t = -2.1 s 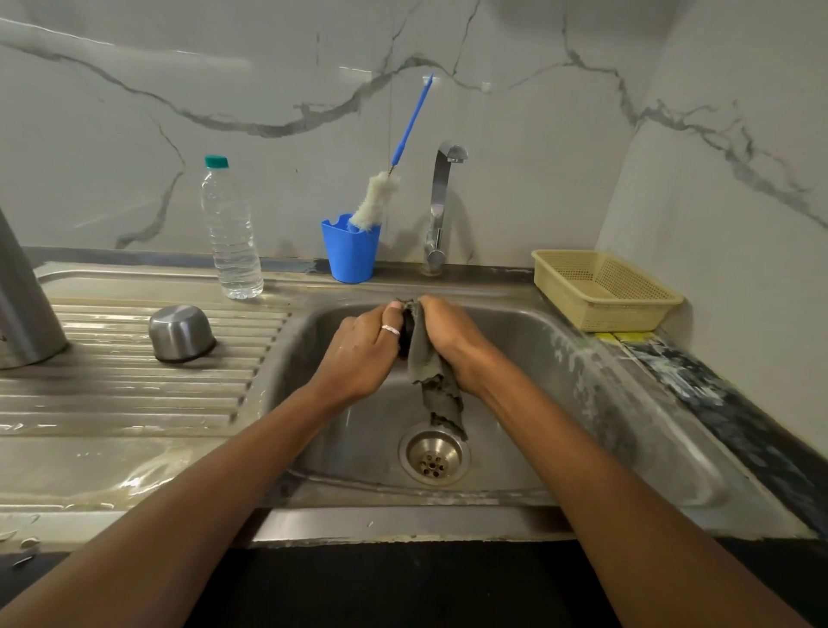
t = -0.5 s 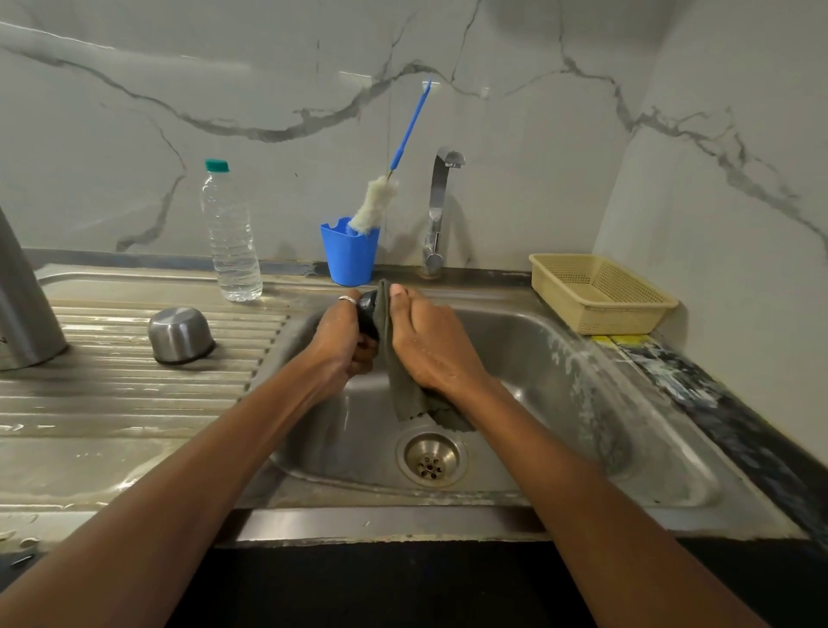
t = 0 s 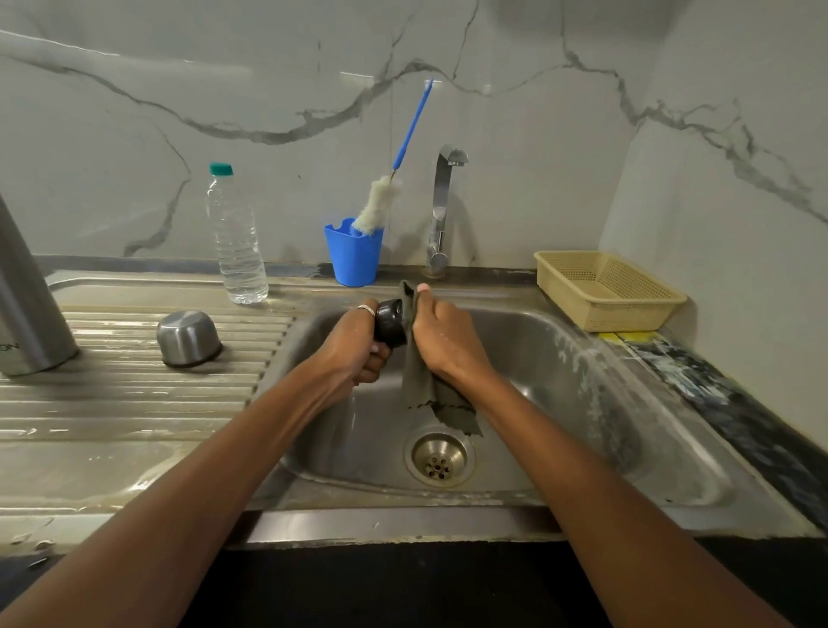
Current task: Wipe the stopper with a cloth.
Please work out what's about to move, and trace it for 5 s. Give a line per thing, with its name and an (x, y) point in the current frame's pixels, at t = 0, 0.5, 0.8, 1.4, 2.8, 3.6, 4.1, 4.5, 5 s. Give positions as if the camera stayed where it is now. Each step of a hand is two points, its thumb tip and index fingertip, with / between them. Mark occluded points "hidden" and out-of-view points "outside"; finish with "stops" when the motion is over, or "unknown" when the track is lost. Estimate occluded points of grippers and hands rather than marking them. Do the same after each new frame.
black thermos stopper: (389, 322) (401, 339) (395, 349) hidden (404, 337) (398, 325) (428, 323) (420, 324) (342, 314)
olive green cloth: (424, 369) (426, 372) (423, 381) (415, 371) (439, 373) (429, 386) (453, 373) (455, 373) (425, 372)
left hand: (372, 302)/(391, 333) (393, 301)/(393, 327) (391, 315)/(399, 342) (393, 302)/(401, 338) (398, 290)/(394, 329) (383, 297)/(395, 328) (419, 295)/(415, 314) (424, 328)/(411, 300) (356, 328)/(336, 272)
right hand: (425, 280)/(406, 327) (425, 295)/(403, 326) (415, 300)/(406, 334) (408, 286)/(406, 322) (412, 307)/(401, 332) (413, 270)/(411, 324) (429, 316)/(413, 327) (459, 302)/(438, 327) (420, 275)/(407, 319)

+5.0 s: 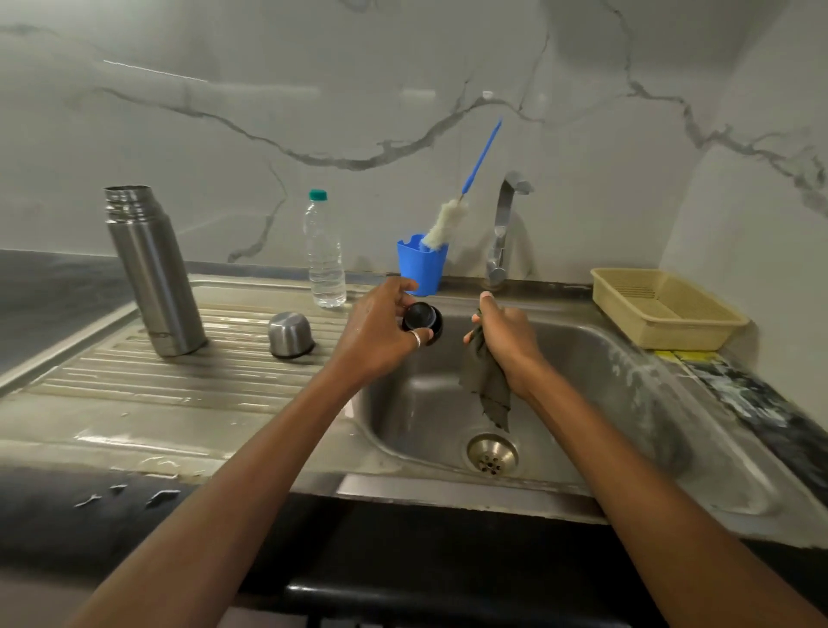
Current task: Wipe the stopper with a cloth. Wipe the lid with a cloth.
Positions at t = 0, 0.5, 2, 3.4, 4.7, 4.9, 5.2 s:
black thermos stopper: (422, 322) (243, 310) (250, 333) stops
steel thermos cup lid: (290, 334) (290, 334) (290, 334) (462, 311) (485, 332) hidden hidden
olive green cloth: (485, 375) (408, 361) (411, 378) (507, 335) (498, 356) (463, 349) (478, 365)
left hand: (429, 334)/(413, 286) (248, 312)/(229, 284) (235, 319)/(236, 313) (465, 295)/(452, 298) (481, 305)/(489, 328) (466, 316)/(483, 324) (477, 302)/(483, 318)
right hand: (485, 291)/(471, 328) (409, 283)/(398, 315) (406, 301)/(402, 335) (535, 307)/(515, 300) (495, 303)/(466, 328) (471, 297)/(479, 313) (488, 299)/(472, 337)

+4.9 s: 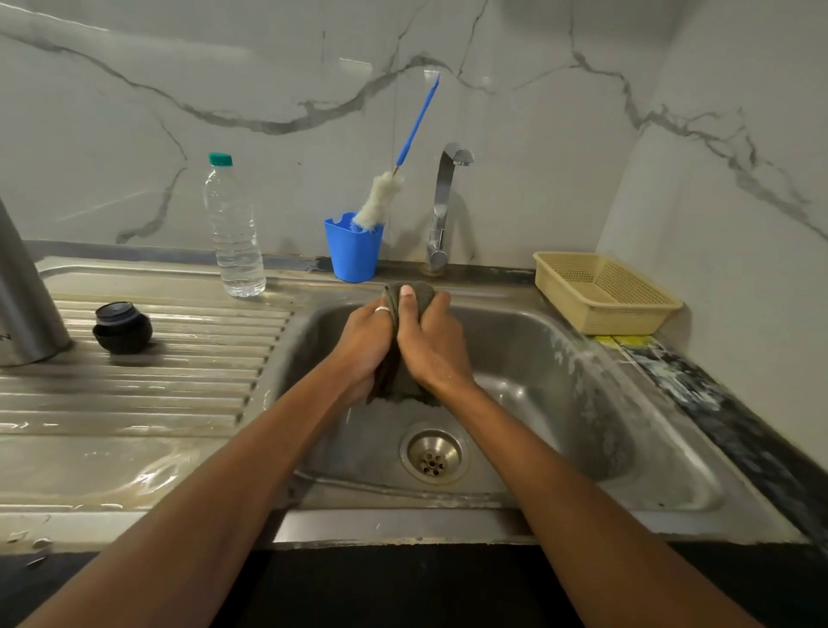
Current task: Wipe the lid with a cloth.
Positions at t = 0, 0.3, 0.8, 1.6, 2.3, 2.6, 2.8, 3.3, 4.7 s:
olive green cloth: (400, 343) (418, 360) (392, 332) (374, 339) (418, 361) (406, 350) (421, 363) (427, 359) (419, 361)
left hand: (402, 304)/(422, 313) (414, 288)/(422, 306) (357, 259)/(410, 291) (354, 267)/(408, 305) (370, 260)/(428, 315) (377, 268)/(419, 315) (385, 266)/(430, 319) (399, 275)/(434, 317) (394, 273)/(427, 314)
right hand: (407, 283)/(418, 302) (427, 285)/(411, 328) (386, 289)/(397, 294) (383, 366)/(389, 299) (388, 357)/(388, 343) (384, 360)/(397, 339) (392, 355)/(396, 348) (404, 372)/(420, 358) (390, 354)/(388, 348)

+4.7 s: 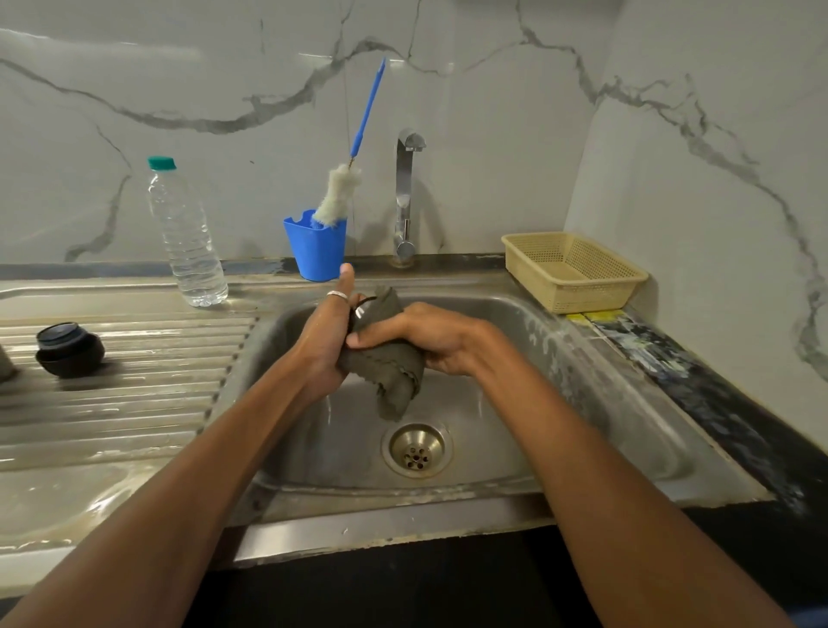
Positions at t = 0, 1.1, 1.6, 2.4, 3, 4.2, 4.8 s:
steel thermos cup lid: (361, 315) (380, 308) (367, 308) (355, 314) (315, 317) (331, 311) (326, 312)
olive green cloth: (387, 356) (410, 334) (390, 337) (386, 332) (330, 316) (345, 315) (338, 318)
left hand: (354, 268)/(392, 307) (346, 255)/(400, 287) (342, 249)/(376, 281) (319, 277)/(356, 305) (297, 269)/(338, 300) (335, 269)/(347, 303) (327, 274)/(336, 311)
right hand: (354, 352)/(354, 346) (396, 298)/(378, 316) (383, 269)/(352, 300) (376, 300)/(382, 308) (329, 342)/(328, 312) (369, 339)/(341, 308) (372, 341)/(333, 312)

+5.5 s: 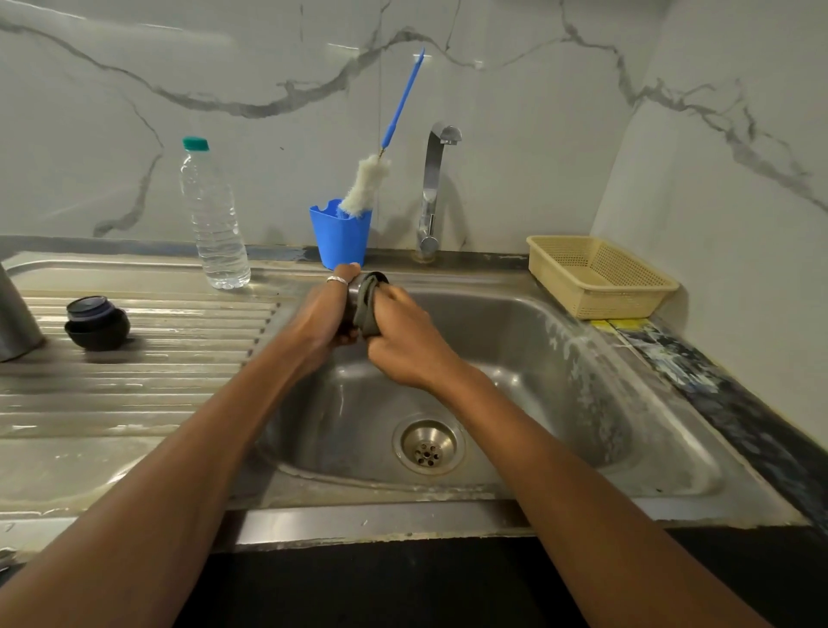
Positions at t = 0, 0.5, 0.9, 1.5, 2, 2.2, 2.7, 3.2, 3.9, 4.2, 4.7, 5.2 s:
steel thermos cup lid: (356, 303) (394, 300) (386, 314) (276, 298) (188, 307) (196, 310) stops
olive green cloth: (370, 303) (431, 304) (436, 302) (412, 319) (395, 329) (391, 330) (385, 325) (414, 307) (416, 314) (406, 340) (395, 356) (406, 315)
left hand: (357, 266)/(367, 293) (398, 276)/(403, 296) (407, 324)/(384, 294) (305, 300)/(279, 297) (214, 311)/(170, 304) (216, 315)/(173, 310) (260, 291)/(220, 262) (383, 301)/(379, 307) (382, 286)/(381, 307) (386, 323)/(356, 288) (382, 347)/(375, 323) (378, 302)/(375, 303)
right hand: (376, 338)/(356, 309) (402, 286)/(409, 281) (416, 289)/(421, 287) (397, 309)/(394, 315) (380, 322)/(376, 331) (378, 323)/(376, 329) (391, 312)/(381, 307) (431, 271)/(418, 273) (432, 271)/(420, 268) (447, 289)/(435, 303) (421, 342)/(422, 322) (433, 301)/(431, 304)

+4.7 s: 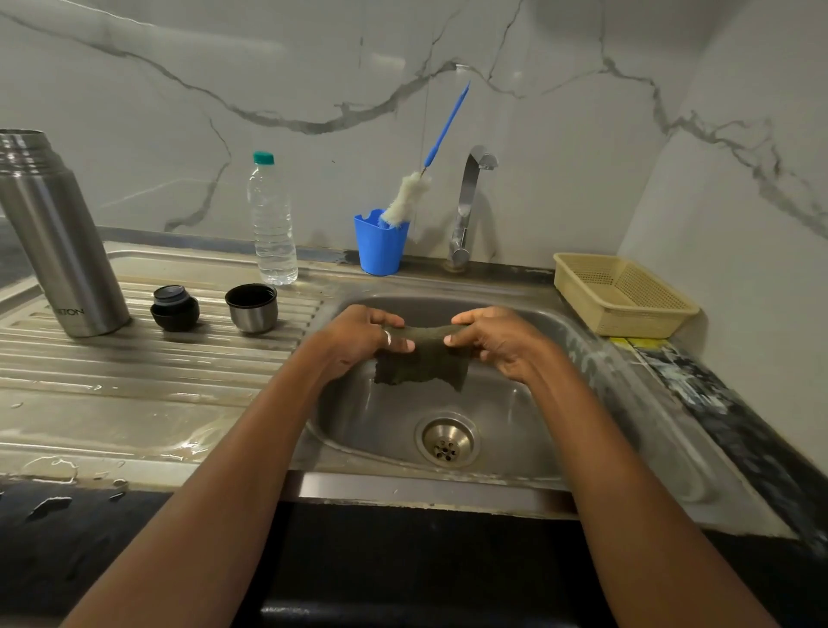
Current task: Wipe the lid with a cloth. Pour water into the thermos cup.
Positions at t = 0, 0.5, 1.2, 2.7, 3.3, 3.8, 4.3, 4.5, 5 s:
olive green cloth: (423, 356) (436, 320) (631, 258) (599, 287) stops
clear plastic water bottle with teal cap: (270, 220) (270, 220) (270, 220) (270, 220) (273, 225) (375, 218) (446, 331) (444, 331) (452, 326)
left hand: (413, 347)/(408, 325) (412, 307)/(410, 307) (597, 270)/(609, 268) (285, 184)/(293, 185) (274, 160)/(269, 152) (368, 104)/(381, 103) (449, 229)/(457, 230) (446, 236)/(454, 233) (456, 234)/(446, 237)
right hand: (448, 345)/(450, 327) (462, 309)/(460, 311) (651, 214)/(637, 220) (314, 223)/(328, 236) (252, 216)/(284, 205) (338, 194)/(378, 176) (414, 325)/(423, 316) (415, 323)/(423, 314) (422, 317)/(444, 308)

